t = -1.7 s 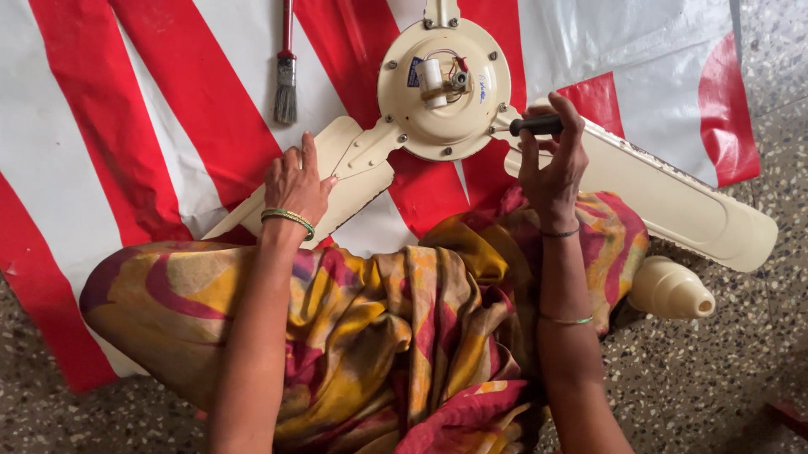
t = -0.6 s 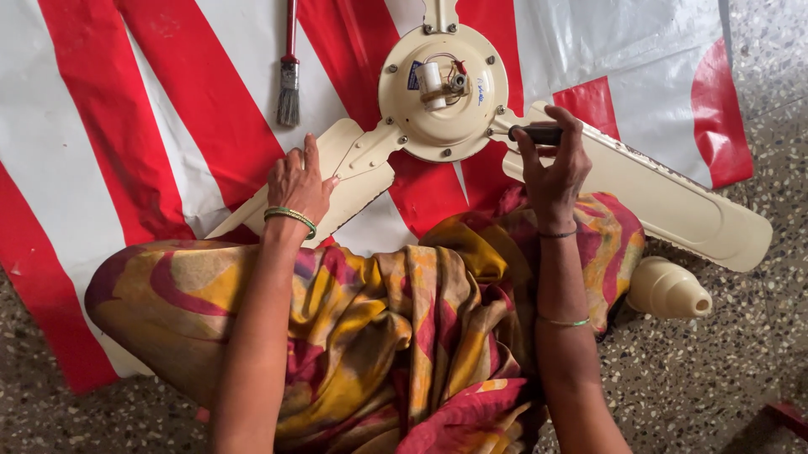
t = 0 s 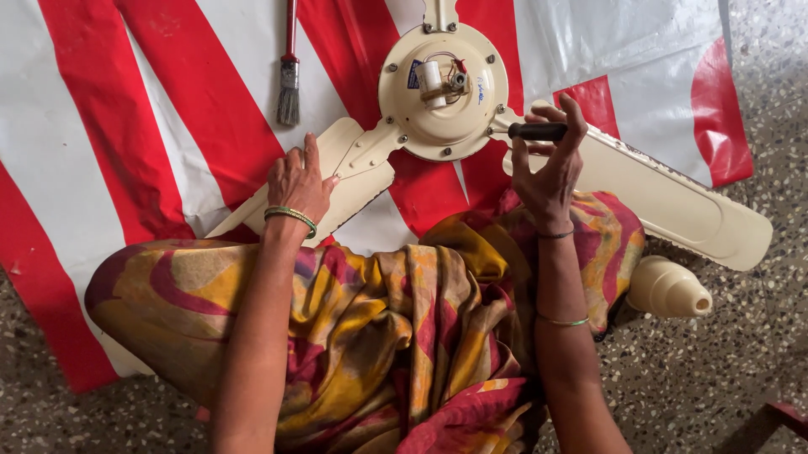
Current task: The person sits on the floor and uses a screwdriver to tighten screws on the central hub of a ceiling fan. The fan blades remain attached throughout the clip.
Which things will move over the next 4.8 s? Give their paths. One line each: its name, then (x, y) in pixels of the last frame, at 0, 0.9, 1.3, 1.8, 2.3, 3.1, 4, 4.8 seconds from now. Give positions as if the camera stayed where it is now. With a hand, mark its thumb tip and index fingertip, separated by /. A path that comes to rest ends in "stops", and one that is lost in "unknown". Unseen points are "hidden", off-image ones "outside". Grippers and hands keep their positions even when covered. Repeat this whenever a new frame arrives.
black-handled screwdriver: (530, 131) (546, 118) (539, 114) (536, 105) stops
right hand: (519, 137)/(563, 99) (536, 118)/(581, 89) (529, 114)/(567, 84) (527, 107)/(554, 78) (527, 109)/(553, 88) (531, 113)/(551, 84) (524, 108)/(561, 80) (523, 112)/(552, 88)

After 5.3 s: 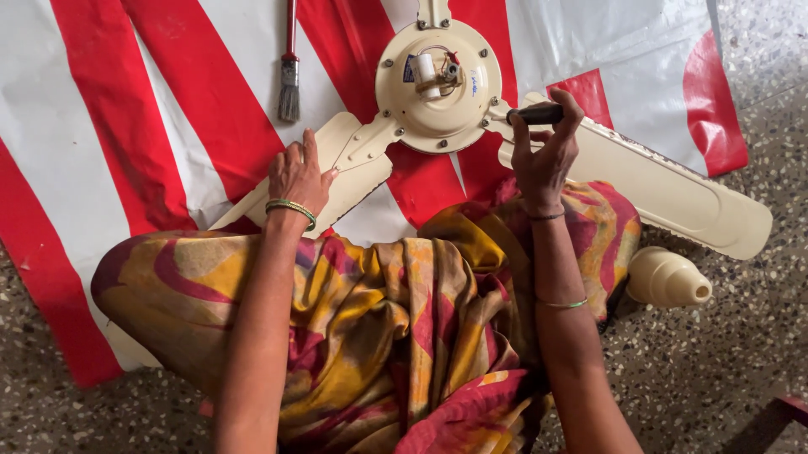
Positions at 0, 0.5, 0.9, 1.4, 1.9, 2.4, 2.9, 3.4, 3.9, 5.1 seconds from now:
black-handled screwdriver: (529, 115) (522, 115) (518, 116) (516, 116) (528, 112) (533, 101) (525, 95) (524, 100) (528, 85) (524, 108)
right hand: (514, 114)/(553, 88) (507, 116)/(542, 86) (508, 116)/(530, 92) (505, 116)/(534, 84) (517, 115)/(558, 78) (524, 105)/(564, 73) (512, 97)/(543, 74) (513, 101)/(551, 64) (512, 82)/(537, 67) (515, 110)/(549, 82)

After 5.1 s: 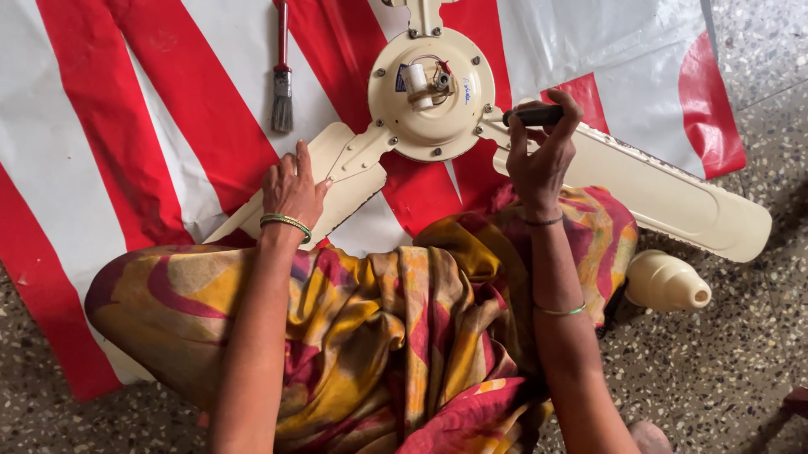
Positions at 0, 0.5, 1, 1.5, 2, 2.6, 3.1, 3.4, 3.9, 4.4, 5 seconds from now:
black-handled screwdriver: (526, 117) (525, 121) (518, 121) (513, 130) (528, 120) (519, 112) (482, 130) (406, 147) (400, 147) (436, 157) (445, 139)
left hand: (330, 183)/(298, 140) (333, 183)/(301, 139) (335, 184)/(303, 141) (334, 183)/(306, 138) (324, 188)/(295, 142) (327, 188)/(298, 143) (327, 189)/(298, 149) (330, 190)/(297, 148) (332, 189)/(300, 146) (349, 178)/(344, 162) outside
right hand: (518, 119)/(551, 92) (514, 123)/(545, 95) (511, 128)/(538, 89) (501, 126)/(525, 110) (515, 121)/(552, 99) (505, 111)/(537, 96) (468, 135)/(503, 117) (393, 154)/(411, 129) (388, 153)/(402, 127) (427, 171)/(436, 143) (430, 156)/(440, 129)

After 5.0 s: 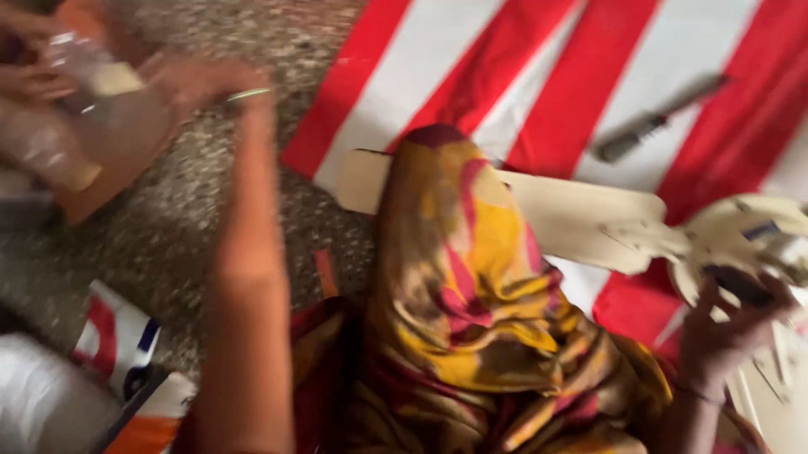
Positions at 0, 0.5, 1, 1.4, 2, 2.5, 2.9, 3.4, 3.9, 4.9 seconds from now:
black-handled screwdriver: (736, 282) (739, 296) (783, 292) (755, 234) (736, 220) (726, 215) (716, 224) (717, 225) (733, 232) outside
left hand: (349, 32)/outside (449, 111)/(441, 18) (630, 266)/(648, 230) (567, 224)/(588, 170) (571, 223)/(596, 171) (594, 234)/(637, 187) (594, 234)/(640, 190) (593, 233)/(637, 191) (590, 232)/(633, 195) (585, 232)/(631, 195)
right hand: (699, 278)/(746, 273) (755, 264)/outside (755, 282)/outside (737, 236)/(795, 220) (730, 226)/(758, 202) (715, 218)/(741, 209) (709, 228)/(737, 209) (702, 222)/(745, 214) (724, 231)/(754, 225) outside

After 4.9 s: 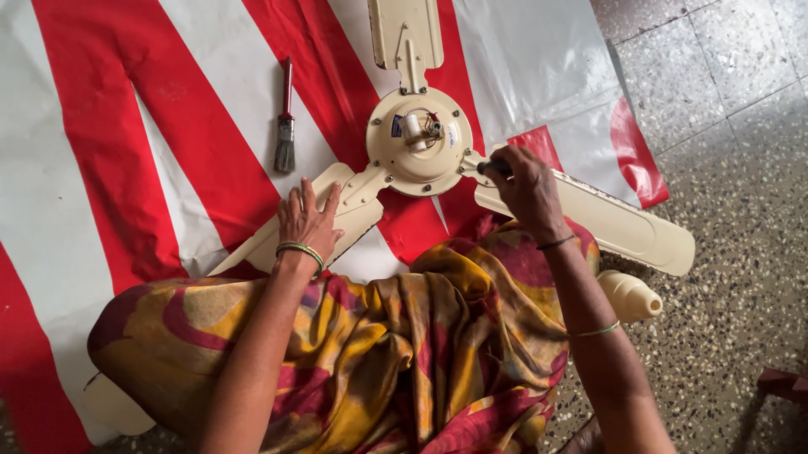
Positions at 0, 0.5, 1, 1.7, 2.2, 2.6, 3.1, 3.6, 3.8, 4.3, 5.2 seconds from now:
black-handled screwdriver: (492, 168) (497, 149) (496, 146) (490, 145) (488, 144) (499, 144) (493, 159) (491, 161) (490, 162) (486, 160) (430, 166)
right hand: (486, 169)/(495, 158) (490, 149)/(504, 140) (495, 151)/(501, 133) (489, 150)/(494, 137) (487, 144)/(493, 135) (489, 142)/(506, 137) (481, 159)/(501, 151) (477, 164)/(498, 153) (478, 163)/(499, 154) (484, 167)/(491, 145) (428, 171)/(431, 155)

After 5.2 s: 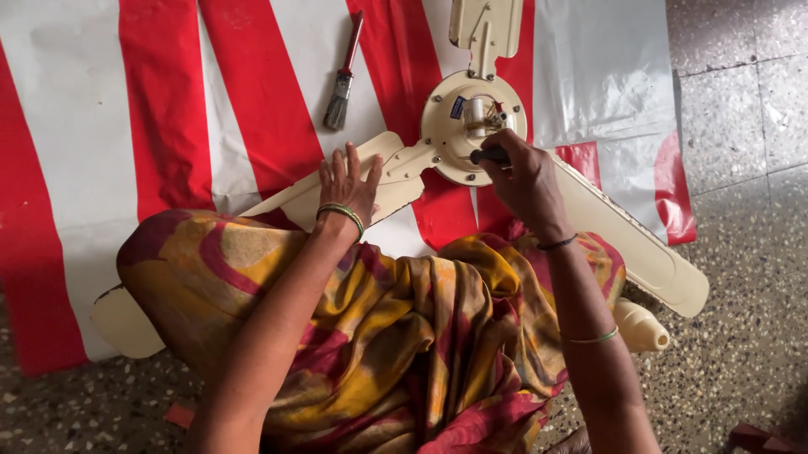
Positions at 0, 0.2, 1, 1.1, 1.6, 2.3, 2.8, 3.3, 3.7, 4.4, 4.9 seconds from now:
black-handled screwdriver: (486, 156) (468, 157) (461, 155) (463, 157) (460, 135) (449, 132) (453, 132) (524, 66) (524, 62) (516, 63) (516, 62)
right hand: (482, 161)/(490, 145) (463, 162)/(470, 147) (453, 158)/(467, 146) (451, 159)/(470, 147) (456, 143)/(465, 129) (446, 137)/(451, 124) (443, 132)/(463, 122) (518, 72)/(526, 58) (520, 66)/(526, 54) (511, 65)/(516, 54) (509, 54)/(522, 56)

